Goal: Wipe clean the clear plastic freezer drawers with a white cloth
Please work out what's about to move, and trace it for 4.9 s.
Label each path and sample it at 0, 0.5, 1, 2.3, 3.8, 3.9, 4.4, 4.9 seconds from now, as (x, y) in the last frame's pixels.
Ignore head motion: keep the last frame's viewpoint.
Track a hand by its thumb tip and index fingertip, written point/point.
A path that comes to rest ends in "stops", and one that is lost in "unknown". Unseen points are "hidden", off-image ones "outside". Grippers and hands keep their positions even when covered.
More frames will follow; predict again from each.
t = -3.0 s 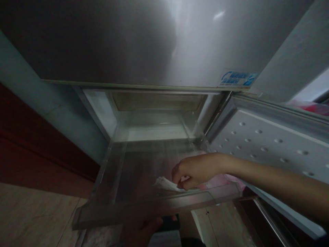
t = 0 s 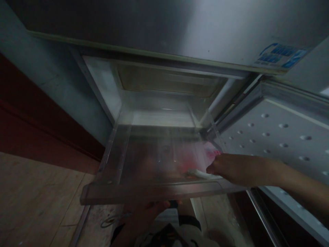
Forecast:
white cloth: (202, 175) (148, 176) (129, 176) (170, 165) (212, 172) (212, 162) (215, 173) (225, 182)
clear plastic freezer drawer: (162, 150) (164, 147) (162, 146) (168, 149) (173, 146) stops
left hand: (169, 200)/(176, 204) (170, 199)/(174, 197) (168, 195)/(170, 190) unknown
right hand: (223, 173)/(210, 183) (165, 177)/(158, 184) (148, 180)/(137, 186) (183, 165)/(182, 167) (202, 195)/(183, 202) (202, 193)/(185, 203) (199, 193)/(183, 203) (202, 191)/(186, 206)

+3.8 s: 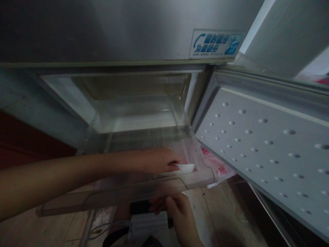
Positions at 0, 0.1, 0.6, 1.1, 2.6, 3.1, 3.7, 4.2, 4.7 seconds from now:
white cloth: (182, 169) (185, 159) (185, 169) (189, 178) (189, 173) (137, 179) (148, 177) (176, 173) (104, 183)
left hand: (179, 168)/(172, 171) (179, 157)/(174, 162) (181, 166)/(175, 175) (186, 177)/(176, 185) (186, 172)/(186, 181) (127, 182)/(134, 193) (141, 176)/(142, 189) (172, 174)/(169, 184) (96, 186)/(101, 195)

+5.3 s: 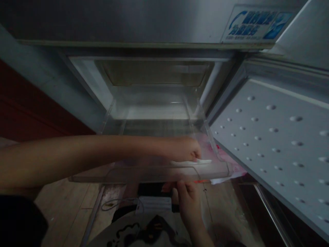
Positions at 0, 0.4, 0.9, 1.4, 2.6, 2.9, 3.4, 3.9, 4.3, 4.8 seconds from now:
white cloth: (194, 163) (171, 158) (129, 162) (195, 166) (183, 161) (136, 159) (128, 161) (126, 163) (127, 162) (137, 163)
left hand: (194, 163)/(191, 168) (166, 155)/(167, 162) (126, 160)/(123, 168) (195, 164)/(196, 170) (179, 163)/(179, 167) (131, 162)/(130, 171) (125, 158)/(125, 165) (120, 160)/(117, 170) (125, 159)/(120, 170) (130, 163)/(124, 173)

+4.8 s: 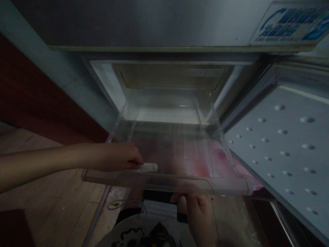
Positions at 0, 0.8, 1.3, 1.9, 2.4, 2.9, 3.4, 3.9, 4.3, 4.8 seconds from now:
white cloth: (145, 168) (214, 182) (164, 166) (157, 167) (212, 181) (194, 175) (179, 171) (189, 168) (138, 164) (183, 172)
left hand: (138, 167)/(132, 177) (209, 176)/(206, 180) (157, 168)/(157, 179) (152, 166)/(148, 175) (210, 176)/(208, 184) unknown

